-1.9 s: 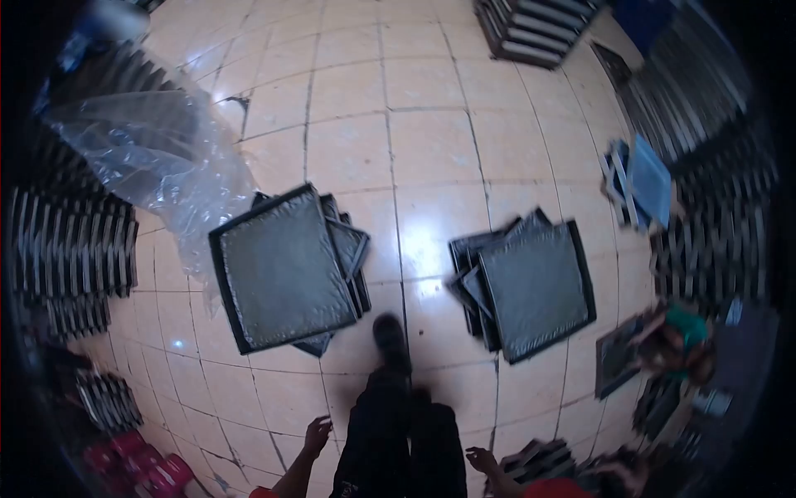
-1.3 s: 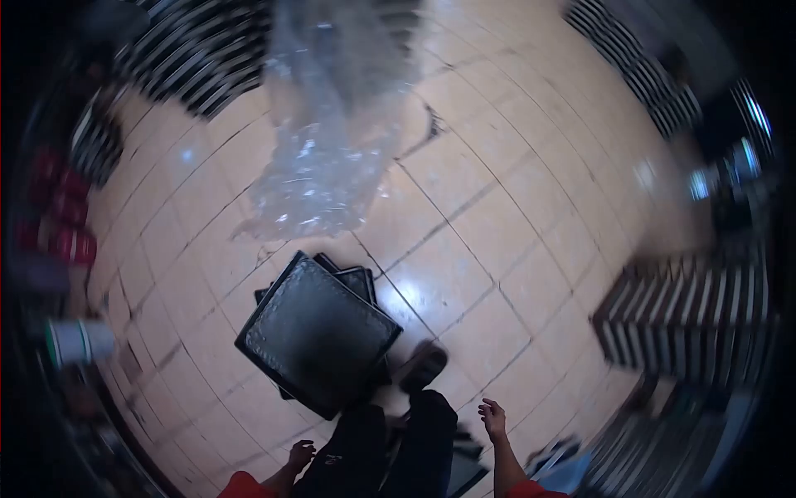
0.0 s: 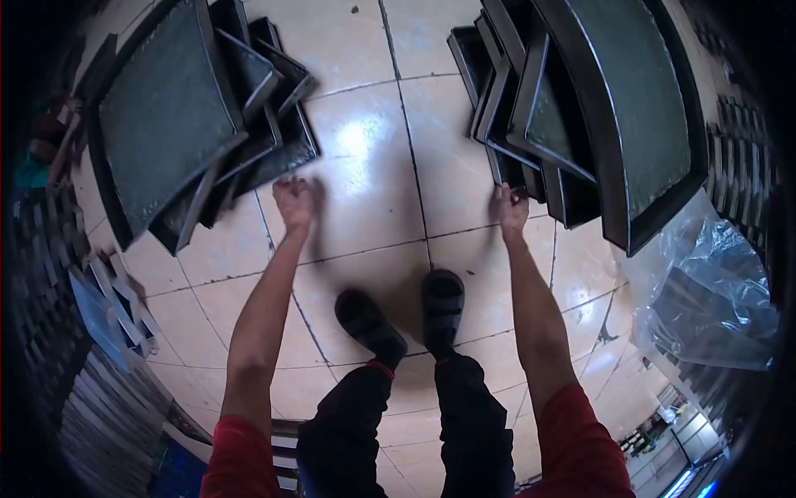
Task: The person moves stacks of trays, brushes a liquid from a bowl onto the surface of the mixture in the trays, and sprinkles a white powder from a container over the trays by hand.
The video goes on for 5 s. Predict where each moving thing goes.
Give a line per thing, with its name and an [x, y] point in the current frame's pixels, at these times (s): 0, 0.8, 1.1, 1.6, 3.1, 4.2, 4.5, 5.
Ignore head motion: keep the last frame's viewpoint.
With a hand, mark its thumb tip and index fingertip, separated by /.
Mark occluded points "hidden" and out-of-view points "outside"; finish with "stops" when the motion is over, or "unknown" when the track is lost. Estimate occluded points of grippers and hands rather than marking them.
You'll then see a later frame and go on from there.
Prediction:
taller stack of dark trays with grey-green mixture: [591, 118] [615, 167] [592, 250] [573, 360] [572, 438] [589, 427] stops
shorter stack of dark trays with grey-green mixture: [187, 124] [221, 173] [291, 250] [378, 375] [501, 474] [510, 478] [510, 478] hidden
left hand: [304, 178]/[288, 174] [354, 286]/[326, 261] [400, 352]/[381, 338] [457, 402]/[441, 396] [538, 452]/[523, 451] [557, 477]/[546, 477] [576, 479]/[572, 477] [648, 446]/[648, 441]
right hand: [504, 185]/[510, 188] [519, 254]/[528, 228] [539, 305]/[544, 281] [551, 363]/[553, 348] [579, 423]/[579, 419] [606, 445]/[606, 441] [606, 471]/[605, 469] [656, 443]/[655, 439]

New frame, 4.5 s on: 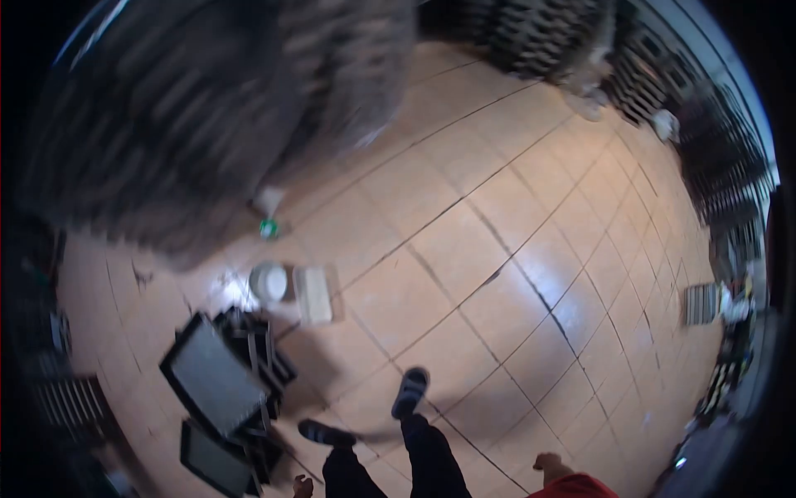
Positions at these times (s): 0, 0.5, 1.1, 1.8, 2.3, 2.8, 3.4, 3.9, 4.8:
left hand: [314, 478]/[303, 471] [339, 336]/[330, 327] [516, 100]/[510, 96] [570, 100]/[567, 101] [623, 73]/[620, 73] [615, 83]/[612, 85] [618, 57]/[615, 57] [599, 39]/[596, 39] [578, 23]/[575, 24]
right hand: [531, 467]/[535, 463] [557, 321]/[556, 319] [596, 259]/[591, 271] [652, 140]/[651, 142] [657, 155]/[655, 157] [664, 101]/[663, 102] [648, 100]/[647, 103] [618, 53]/[616, 53] [592, 42]/[590, 43]

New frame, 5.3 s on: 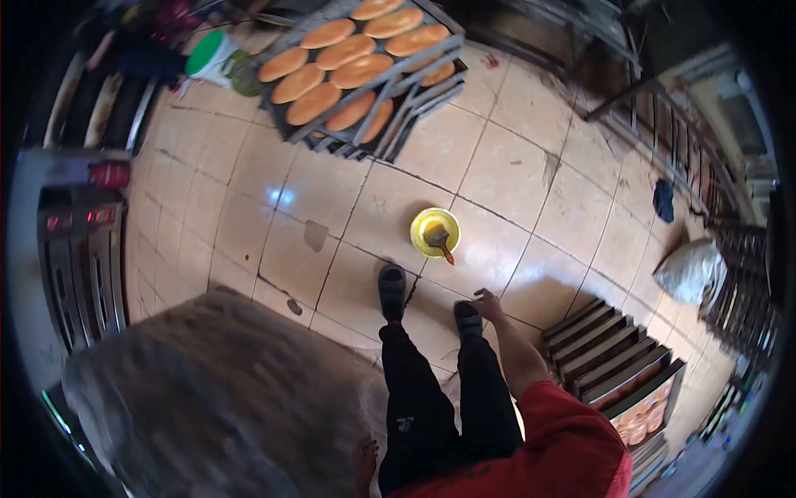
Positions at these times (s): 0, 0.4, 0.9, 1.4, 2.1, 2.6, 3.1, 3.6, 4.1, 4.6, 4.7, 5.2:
wide brush with orange-tipped handle: [440, 243] [443, 242] [441, 232] [442, 237] [486, 288] [591, 392] [600, 454] [643, 423] [660, 379] [603, 405] [615, 403] [644, 381]
left hand: [372, 445]/[367, 435] [314, 398]/[312, 392] [309, 373]/[307, 369] [312, 365]/[309, 362] [322, 336]/[320, 328] [444, 353]/[441, 340] [494, 359]/[491, 346] [522, 322]/[517, 313] [519, 335]/[513, 326] [513, 328]/[506, 321] [516, 326]/[510, 318] [526, 316]/[522, 308]
right hand: [471, 300]/[476, 293] [445, 250]/[459, 253] [439, 232]/[442, 230] [443, 240]/[445, 238] [502, 303]/[498, 299] [599, 417]/[597, 408] [604, 464]/[603, 461] [646, 430]/[644, 430] [662, 378]/[667, 379] [608, 407]/[615, 406] [619, 403]/[627, 402] [642, 388]/[653, 384]

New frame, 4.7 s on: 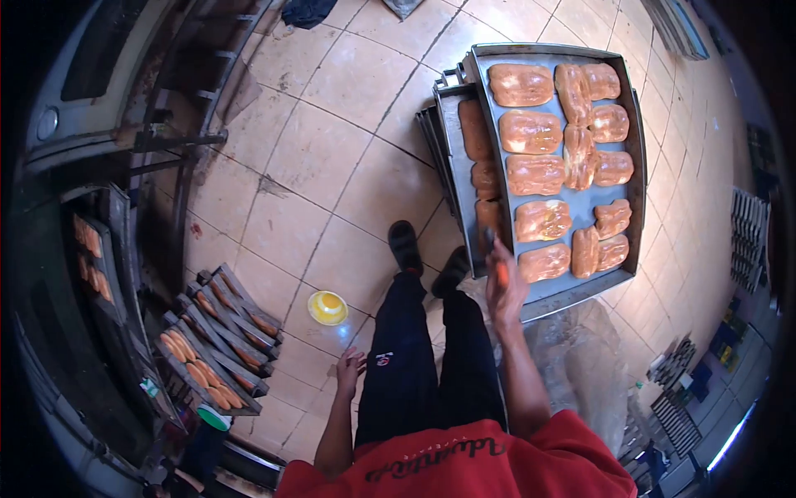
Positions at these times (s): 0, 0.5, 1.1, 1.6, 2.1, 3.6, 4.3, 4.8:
wide brush with orange-tipped handle: [495, 253] [481, 182] [496, 181] [638, 330] [690, 244] [659, 117] [691, 150] [731, 320]
left hand: [355, 354]/[355, 347] [346, 347]/[344, 339] [339, 329]/[336, 315] [411, 333]/[404, 318] [497, 373]/[492, 363] [630, 357]/[620, 357] [695, 283]/[689, 284] [714, 259]/[708, 260]
right hand: [491, 258]/[496, 243] [487, 198]/[486, 172] [501, 209]/[501, 196] [641, 335]/[642, 326] [694, 247]/[692, 242] [664, 121]/[660, 114] [697, 147]/[688, 142] [740, 313]/[734, 316]

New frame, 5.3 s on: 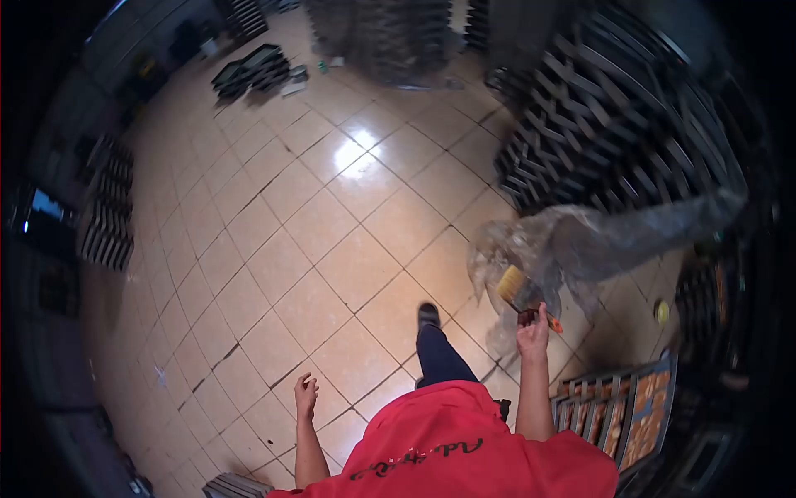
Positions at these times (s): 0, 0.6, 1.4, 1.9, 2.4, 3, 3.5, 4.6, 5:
wide brush with orange-tipped handle: [525, 296] [317, 101] [290, 70] [256, 54] [236, 59] [221, 58] [224, 64] [298, 65] [294, 64]
left hand: [316, 381]/[313, 374] [279, 305]/[280, 306] [182, 147]/[183, 149] [185, 131]/[186, 134] [203, 84]/[200, 89] [202, 61]/[200, 65] [205, 68]/[202, 72] [234, 64]/[234, 63] [239, 58]/[241, 58]
right hand: [546, 303]/[539, 303] [327, 95]/[328, 99] [292, 66]/[295, 70] [258, 51]/[260, 53] [232, 60]/[236, 61] [217, 57]/[217, 61] [223, 63]/[223, 65] [297, 63]/[300, 63] [295, 61]/[297, 62]

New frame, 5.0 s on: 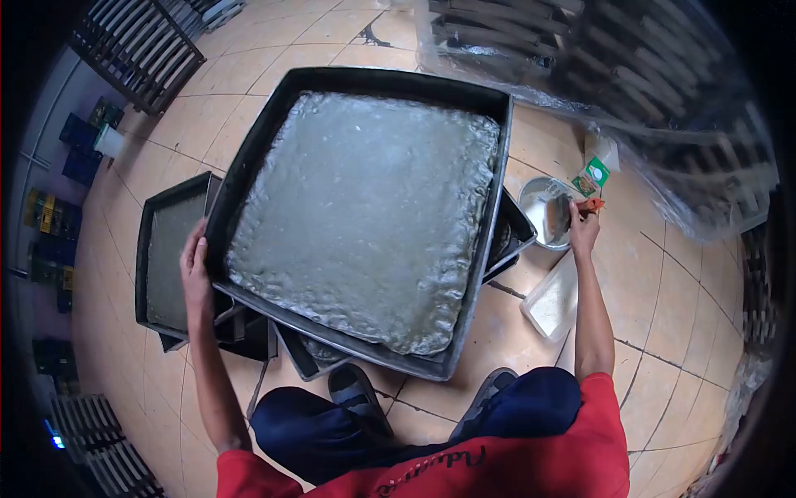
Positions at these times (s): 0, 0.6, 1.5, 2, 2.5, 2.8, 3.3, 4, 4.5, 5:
wide brush with orange-tipped handle: [568, 212] [530, 136] [309, 81] [373, 152] [328, 86] [393, 114] [272, 259] [357, 166] [426, 354] [399, 354]
left hand: [199, 238]/[202, 223] [207, 230]/[213, 211] [203, 232]/[204, 209] [203, 234]/[206, 211] [202, 235]/[207, 214] [202, 234]/[206, 215] [203, 235]/[204, 213] [203, 236]/[204, 214] [205, 234]/[207, 214] [217, 229]/[216, 192]
right hand: [577, 201]/[579, 204] [563, 121]/[557, 115] [292, 92]/[302, 81] [371, 165]/[371, 154] [306, 92]/[318, 59] [378, 95]/[403, 95] [265, 284]/[274, 266] [354, 172]/[335, 158] [434, 352]/[435, 347] [410, 354]/[408, 339]

